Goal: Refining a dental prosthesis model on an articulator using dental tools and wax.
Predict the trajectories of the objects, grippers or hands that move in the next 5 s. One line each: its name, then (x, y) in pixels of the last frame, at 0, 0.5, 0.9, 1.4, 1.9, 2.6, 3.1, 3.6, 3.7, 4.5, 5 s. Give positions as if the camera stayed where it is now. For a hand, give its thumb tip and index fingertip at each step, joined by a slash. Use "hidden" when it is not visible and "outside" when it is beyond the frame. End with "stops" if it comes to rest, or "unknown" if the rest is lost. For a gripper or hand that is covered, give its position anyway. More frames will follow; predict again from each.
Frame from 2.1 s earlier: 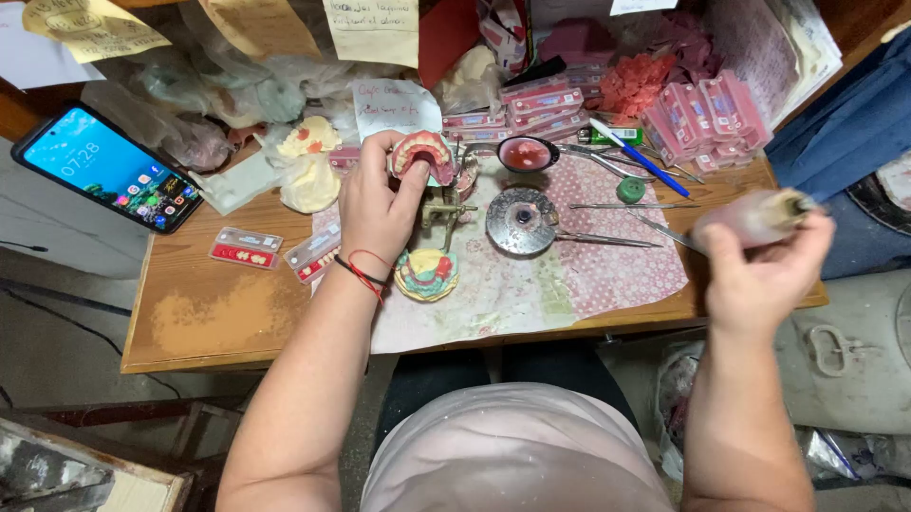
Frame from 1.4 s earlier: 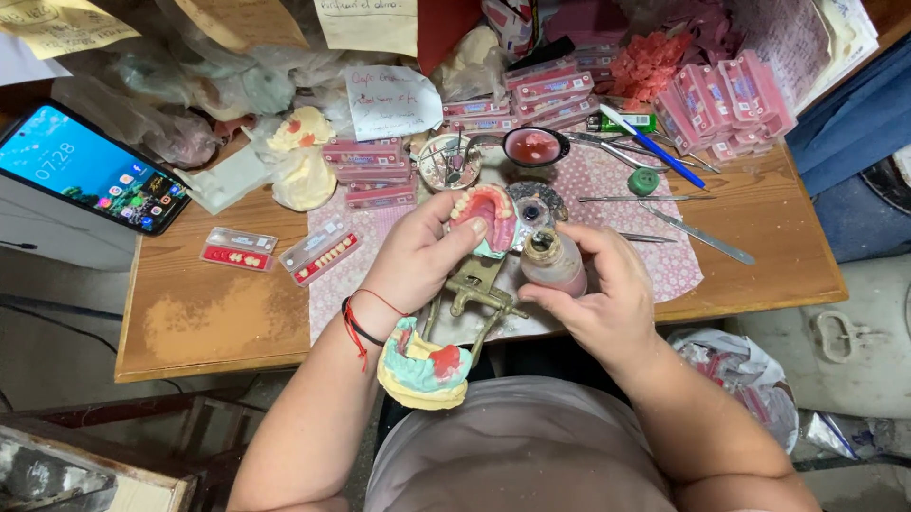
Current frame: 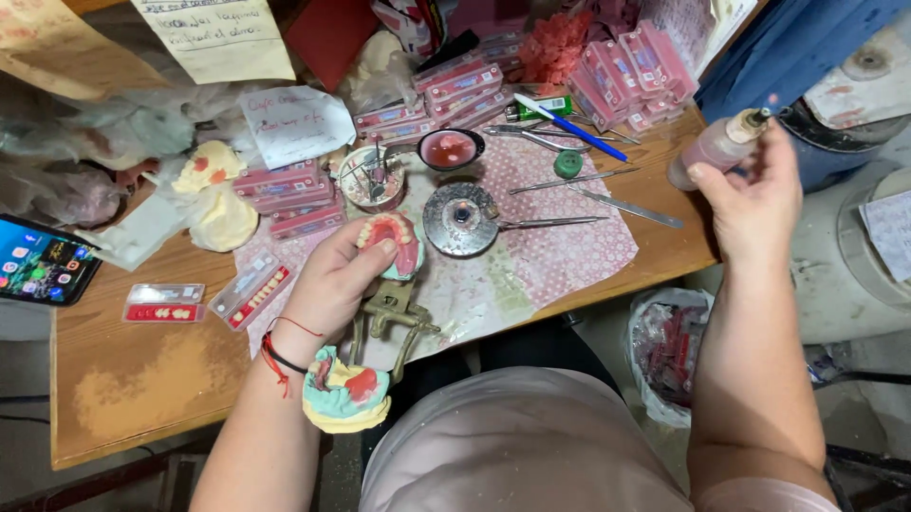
brass articulator with upper and lower dental models: (384, 310) (389, 318) (393, 318) (392, 318) (394, 318) stops
flat steel scalpel: (632, 209) (606, 212) (533, 230) (404, 262) (394, 267) (396, 264) (400, 265) (402, 271) stops
left hand: (391, 244)/(400, 238) (400, 253)/(409, 248) (402, 245)/(407, 242) (399, 248)/(406, 243) (403, 250)/(410, 245) (401, 250)/(409, 243) (405, 252)/(411, 246) stops
right hand: (692, 167)/(755, 114) (637, 224)/(626, 199) (510, 285)/(475, 263) (430, 268)/(469, 272) (434, 270)/(473, 274) (433, 270)/(468, 270) (438, 269)/(470, 266) (439, 272)/(469, 270) (441, 273)/(467, 271) (430, 276)/(467, 264) (433, 273)/(468, 278)

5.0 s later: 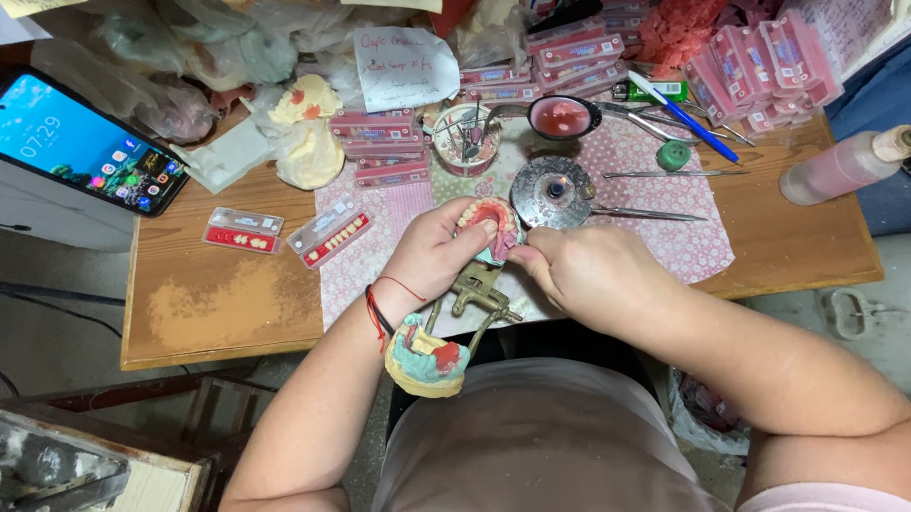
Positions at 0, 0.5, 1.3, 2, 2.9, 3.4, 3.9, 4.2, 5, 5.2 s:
brass articulator with upper and lower dental models: (473, 289) (472, 287) (472, 288) (474, 286) (453, 207) (447, 205) (446, 200) (444, 201) (441, 173) (440, 174)
flat steel scalpel: (520, 242) (521, 234) (515, 240) hidden (890, 341) (797, 211) (696, 195) (712, 201) (706, 203) (704, 204)
left hand: (492, 223)/(499, 216) (489, 222)/(494, 213) (493, 224)/(497, 215) (489, 223)/(498, 207) (436, 167)/(425, 131) (428, 165)/(417, 127) (443, 179)/(413, 121) (449, 184)/(413, 121) (447, 175)/(402, 97) (439, 180)/(390, 102)
right hand: (518, 249)/(547, 260) (519, 247)/(556, 248) (524, 250)/(554, 247) (549, 256)/(562, 275) (860, 341)/(878, 345) (803, 222)/(795, 207) (704, 174)/(699, 171) (749, 179)/(749, 163) (748, 204)/(724, 197) (753, 213)/(717, 233)

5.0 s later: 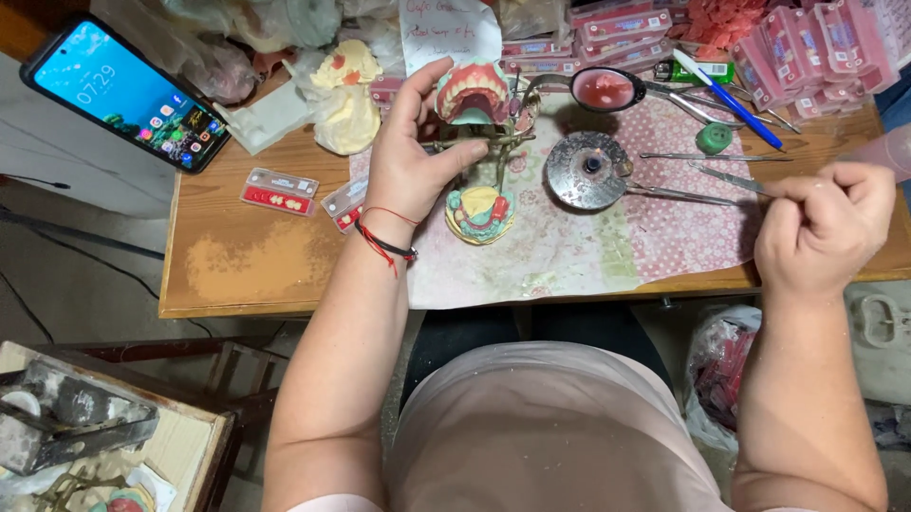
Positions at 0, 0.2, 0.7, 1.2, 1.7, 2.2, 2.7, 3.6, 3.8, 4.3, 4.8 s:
brass articulator with upper and lower dental models: (480, 145) (478, 147) (479, 149) (478, 157) (482, 160) stops
double-ended steel wax spatula: (683, 195) (683, 195) (683, 194) (677, 221) (662, 200) (664, 204) (536, 287) (533, 288) (535, 284) (506, 275) (540, 243)
left hand: (486, 147)/(448, 65) (479, 152)/(436, 69) (504, 256)/(449, 183) (475, 262)/(441, 190) (475, 259)/(454, 210) (490, 252)/(475, 229) (479, 258)/(470, 238) stops
right hand: (795, 194)/(770, 185) (800, 202)/(758, 223) (716, 194)/(713, 206) (649, 212)/(662, 208) (659, 192)/(652, 191) (665, 196)/(656, 189) (516, 283)/(534, 294) (513, 283)/(536, 302) (511, 274)/(540, 294) (492, 280)/(515, 301) (512, 244)/(536, 246)

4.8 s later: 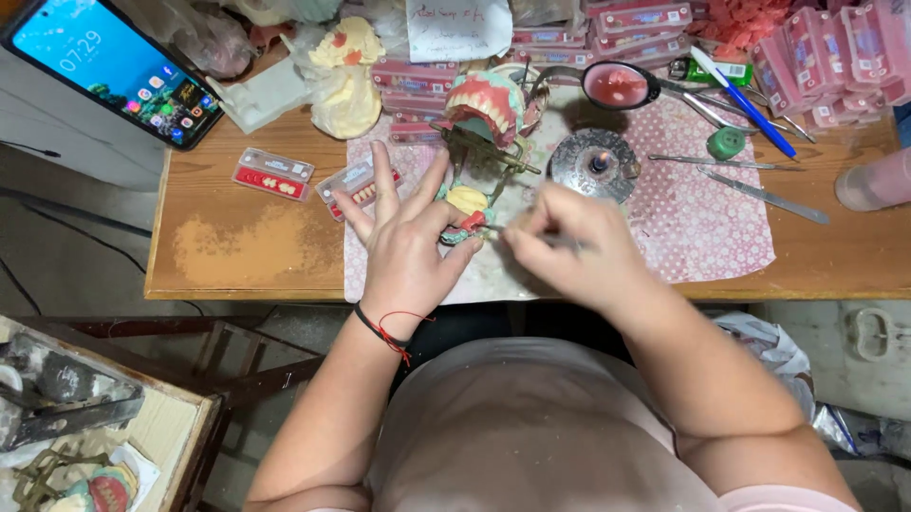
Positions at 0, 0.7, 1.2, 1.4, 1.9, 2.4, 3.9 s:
double-ended steel wax spatula: (538, 236) (534, 279) (522, 284) (532, 257) (547, 207) (537, 266) (574, 267)
right hand: (508, 236)/(533, 239) (509, 263)/(532, 286) (495, 268)/(517, 292) (501, 247)/(527, 263) (515, 204)/(536, 211) (502, 253)/(520, 271) (552, 244)/(566, 254)

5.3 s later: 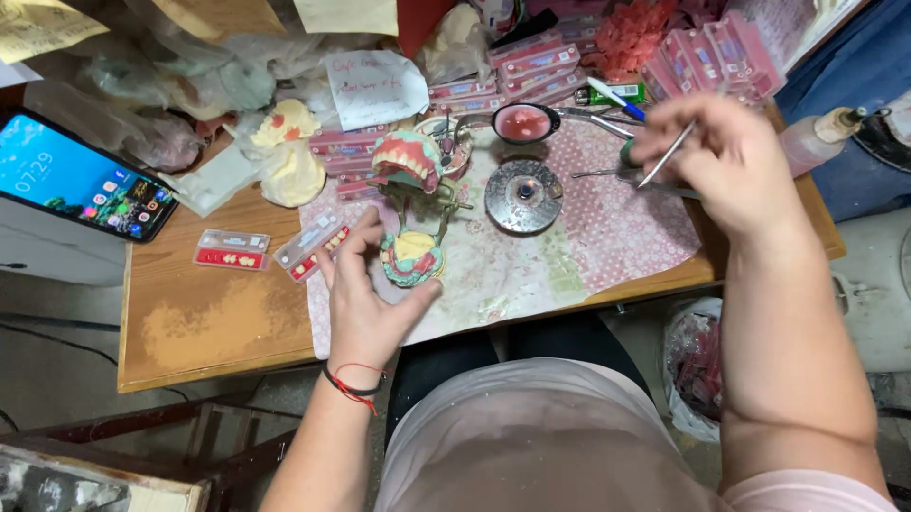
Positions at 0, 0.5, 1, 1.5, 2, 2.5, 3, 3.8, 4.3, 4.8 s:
brass articulator with upper and lower dental models: (417, 203) (415, 203) (408, 206) (412, 190) (402, 183) (406, 185) (406, 195) (415, 215) (420, 212) (418, 206)
plastic torch bottle with pink liquid: (814, 141) (814, 141) (814, 141) (743, 166) (491, 280) (495, 282) (611, 223) (794, 154) stops
flat steel scalpel: (671, 193) (671, 193) (671, 193) (671, 193) (671, 193) (671, 193) (671, 193) (675, 184) (665, 192) (456, 279)
double-ended steel wax spatula: (666, 154) (600, 212) (603, 201) stops
left hand: (438, 288)/(385, 239) (433, 205)/(415, 130) (414, 191)/(400, 151) (389, 164)/(354, 118) (378, 165)/(327, 121) (379, 167)/(324, 117) (395, 172)/(366, 133) (422, 198)/(391, 156) (421, 199)/(396, 159) (412, 192)/(398, 162)
right hand: (678, 147)/(652, 119) (608, 216)/(597, 211) (636, 202)/(632, 201) (700, 182)/(767, 160) (475, 313)/(486, 259) (472, 312)/(488, 259) (586, 251)/(624, 209) (686, 186)/(687, 183) (672, 202)/(679, 183) (444, 296)/(485, 291)

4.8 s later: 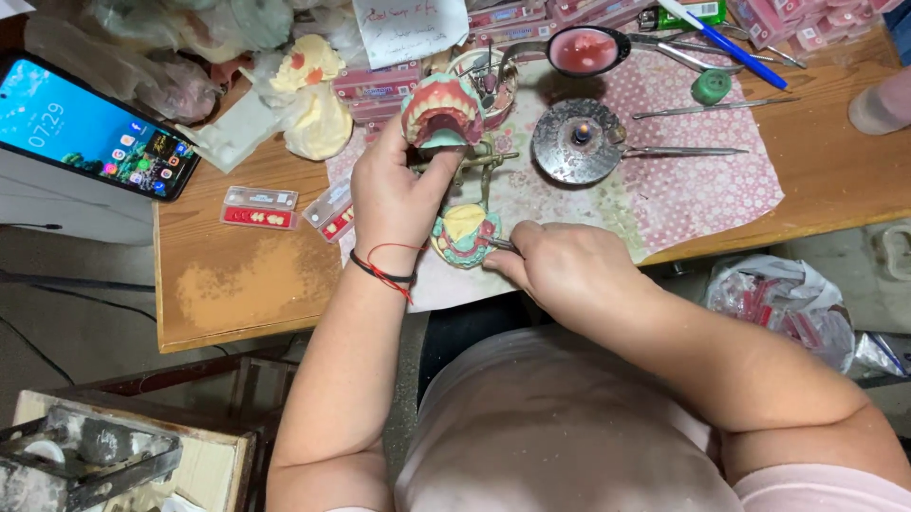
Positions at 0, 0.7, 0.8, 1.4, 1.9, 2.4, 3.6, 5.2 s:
brass articulator with upper and lower dental models: (461, 164) (452, 170) (452, 171) (455, 171) (457, 170) (454, 172) (452, 144) (452, 144)
flat steel scalpel: (504, 245) (491, 248) (490, 249) (487, 254) hidden hidden (765, 128) (744, 144)
left hand: (456, 147)/(441, 112) (485, 261)/(469, 253) (486, 262)/(467, 255) (488, 262)/(470, 258) (489, 262)/(470, 257) (491, 271)/(466, 257) (471, 255)/(412, 184) (392, 272)/(370, 246)
right hand: (489, 263)/(533, 257) (492, 255)/(529, 264) (492, 256)/(530, 265) (490, 251)/(530, 276) (490, 246)/(538, 284) (809, 215)/(830, 268) (780, 131)/(752, 125) unknown

